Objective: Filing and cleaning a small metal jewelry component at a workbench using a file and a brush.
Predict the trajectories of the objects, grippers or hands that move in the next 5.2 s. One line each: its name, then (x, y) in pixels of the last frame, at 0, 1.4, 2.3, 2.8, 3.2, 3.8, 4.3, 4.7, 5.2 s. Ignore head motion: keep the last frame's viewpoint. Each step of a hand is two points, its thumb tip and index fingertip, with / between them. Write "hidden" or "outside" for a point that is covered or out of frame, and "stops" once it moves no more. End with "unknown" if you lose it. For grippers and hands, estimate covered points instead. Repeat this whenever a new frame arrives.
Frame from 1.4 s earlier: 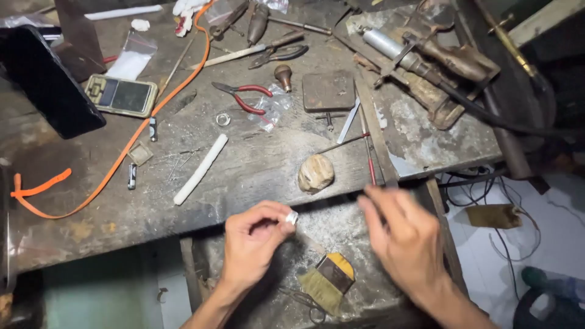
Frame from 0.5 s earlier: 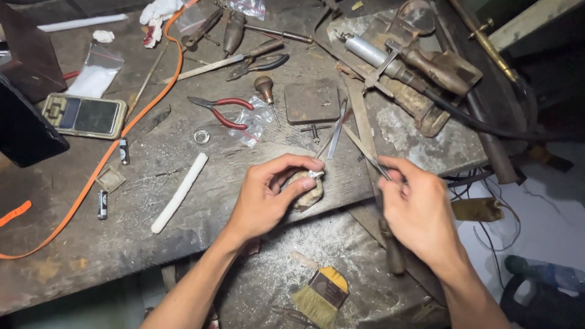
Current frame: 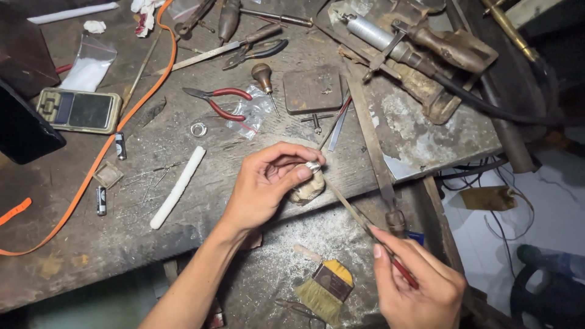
silver ring: (313, 166) (319, 171) (321, 175) stops
red-handled flat file: (370, 228) (341, 199) (328, 174) (333, 183) (339, 196) (331, 182) (327, 176) (332, 181) (337, 196)
left hand: (313, 173)/(315, 158) (317, 173)/(319, 168) (317, 177)/(318, 175) (319, 175)/(320, 172) (321, 177)/(320, 175) (320, 181)/(328, 164) (321, 179)/(320, 176) stops
right hand: (381, 242)/(371, 230) (347, 211)/(341, 199) (334, 192)/(334, 179) (340, 197)/(337, 184) (348, 209)/(343, 195) (336, 195)/(333, 180) (335, 192)/(333, 180) (342, 197)/(336, 185) (345, 209)/(342, 193)

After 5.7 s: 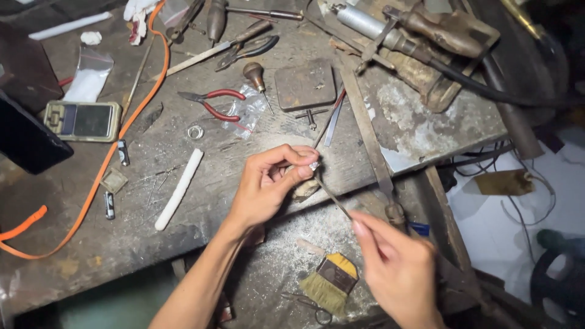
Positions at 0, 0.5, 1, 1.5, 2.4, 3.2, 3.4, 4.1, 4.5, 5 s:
red-handled flat file: (347, 214) (321, 180) (327, 187) (351, 222) (369, 217) (349, 213) (347, 214) (343, 201) (344, 208) (329, 184)
left hand: (313, 171)/(311, 167) (311, 170)/(317, 150) (311, 171)/(313, 161) (310, 171)/(311, 164) (303, 168)/(312, 153) (311, 175)/(302, 168) (313, 176)/(320, 164) stops
right hand: (356, 230)/(353, 212) (327, 190)/(324, 175) (335, 201)/(331, 188) (357, 239)/(353, 216) (384, 242)/(376, 223) (359, 231)/(354, 215) (355, 229)/(350, 212) (352, 216)/(347, 202) (355, 230)/(352, 210) (340, 193)/(338, 179)

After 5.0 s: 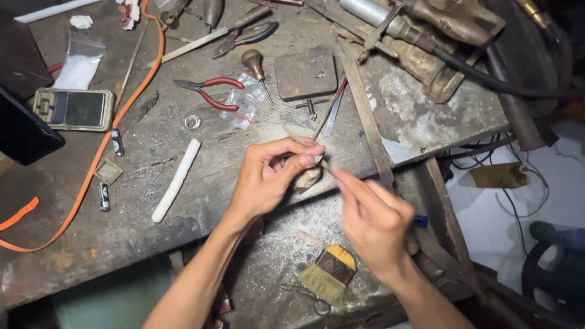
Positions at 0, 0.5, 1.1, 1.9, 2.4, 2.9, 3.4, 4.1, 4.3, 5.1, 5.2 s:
silver ring: (317, 159) (317, 157) (303, 149) (261, 181) (270, 199) (277, 211) (278, 223) (278, 236) (290, 246) (281, 226) (286, 238)
red-handled flat file: (330, 171) (324, 161) (388, 194) (341, 117) (344, 129) stops
yellow-handled brush: (328, 273) (328, 273) (328, 273) (328, 273) (322, 273) (328, 273) (339, 257) (332, 230) (327, 229) (349, 224) (323, 240)
left hand: (314, 157)/(321, 153) (314, 155)/(320, 150) (296, 147)/(304, 136) (258, 197)/(263, 187) (264, 207)/(269, 185) (271, 218)/(272, 200) (281, 241)/(277, 207) (278, 240)/(286, 235) (284, 244)/(299, 248) (287, 239)/(292, 228) (293, 243)/(294, 238)
right hand: (340, 180)/(339, 167) (345, 180)/(337, 167) (405, 220)/(400, 197) (352, 154)/(351, 136) (313, 290)/(320, 248) (313, 292)/(339, 241) (335, 267)/(347, 245) (326, 234)/(345, 243) (321, 231)/(333, 226) (344, 229)/(365, 227) (319, 243)/(336, 239)

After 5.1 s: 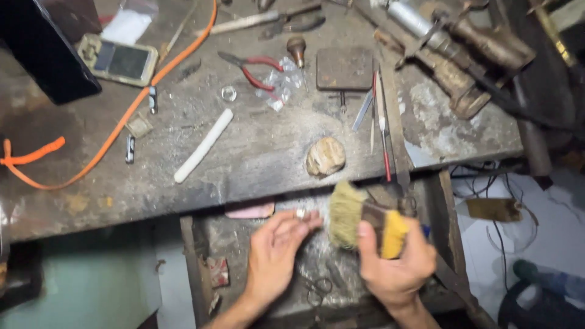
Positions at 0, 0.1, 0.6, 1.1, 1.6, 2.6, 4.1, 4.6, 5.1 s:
silver ring: (302, 215) (305, 227) (316, 222) hidden hidden hidden hidden hidden hidden
yellow-handled brush: (367, 222) (340, 234) (356, 230) (443, 205) (417, 167) (304, 61) (294, 121) (301, 122) (289, 114)
square steel block: (345, 69) (345, 69) (345, 69) (347, 72) (346, 29) stops
red-handled cutters: (251, 69) (251, 69) (251, 69) (251, 69) (251, 69) (209, 56) (224, 68) stops
left hand: (307, 227)/(311, 219) (310, 233)/(312, 228) (320, 236)/(316, 199) (357, 100)/(357, 101) (322, 53)/(331, 52) (245, 65)/(248, 57) (301, 253)/(318, 239) (299, 257)/(318, 248) (294, 258)/(317, 245)
right hand: (364, 226)/(383, 228) (336, 236)/(353, 235) (353, 232)/(370, 232) (441, 206)/(450, 206) (420, 180)/(435, 164) (336, 72)/(311, 55) (326, 122)/(292, 127) (333, 130)/(324, 138) (294, 144)/(275, 108)

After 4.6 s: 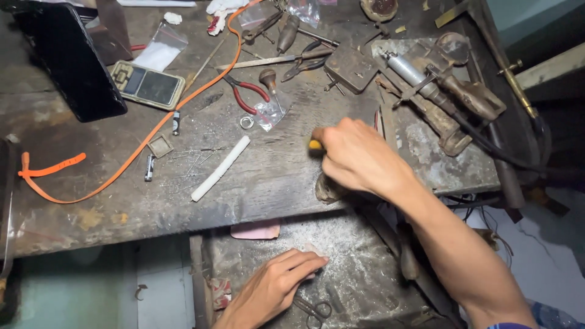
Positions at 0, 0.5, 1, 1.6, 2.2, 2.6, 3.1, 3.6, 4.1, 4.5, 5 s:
silver ring: hidden hidden hidden hidden (365, 251) hidden hidden hidden hidden hidden (389, 261)
yellow-handled brush: (316, 144) (305, 137) (295, 158) (298, 195) (312, 100) (291, 132) (264, 175) (279, 206) (351, 244) (351, 132) (369, 184)
left hand: (305, 271)/(324, 262) (299, 272)/(322, 260) (304, 279)/(335, 268) (366, 261)/(372, 258) (363, 259)/(376, 250) (353, 252)/(364, 244) (347, 249)/(358, 248) (350, 279)/(353, 275) (338, 315)/(341, 315) (361, 278)/(369, 266) (399, 276)/(390, 267)
right hand: (344, 154)/(336, 160) (308, 164)/(292, 131) (324, 191)/(280, 148) (319, 224)/(283, 194) (332, 147)/(313, 117) (294, 183)/(290, 148) (295, 191)/(286, 191) (300, 216)/(280, 208) (346, 246)/(358, 245) (375, 144)/(357, 122) (389, 204)/(361, 191)

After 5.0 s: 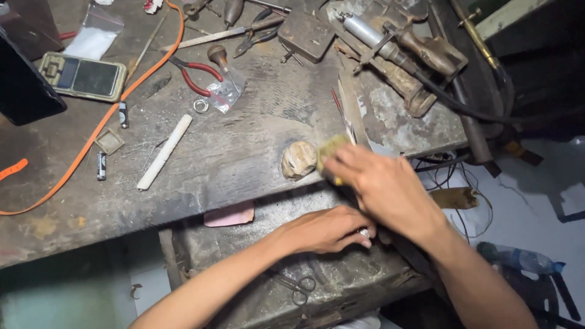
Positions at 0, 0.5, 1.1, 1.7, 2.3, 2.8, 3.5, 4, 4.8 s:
silver ring: (364, 234) hidden hidden hidden hidden (344, 229) hidden hidden hidden
yellow-handled brush: (335, 160) (282, 213) (286, 163) (305, 192) (328, 190) (271, 101) (263, 133) (243, 181) (238, 189)
left hand: (373, 247)/(365, 239) (354, 243)/(356, 239) (353, 234)/(360, 230) (338, 226)/(334, 232) (346, 229)/(340, 228) (354, 240)/(348, 235) (343, 241)/(350, 229) (343, 230)/(354, 221) (327, 231)/(323, 229)
right hand: (356, 177)/(328, 168) (298, 233)/(265, 213) (291, 172)/(274, 174) (326, 220)/(296, 204) (348, 211)/(316, 194) (295, 105)/(277, 104) (268, 167)/(252, 116) (283, 196)/(240, 179) (261, 192)/(257, 183)

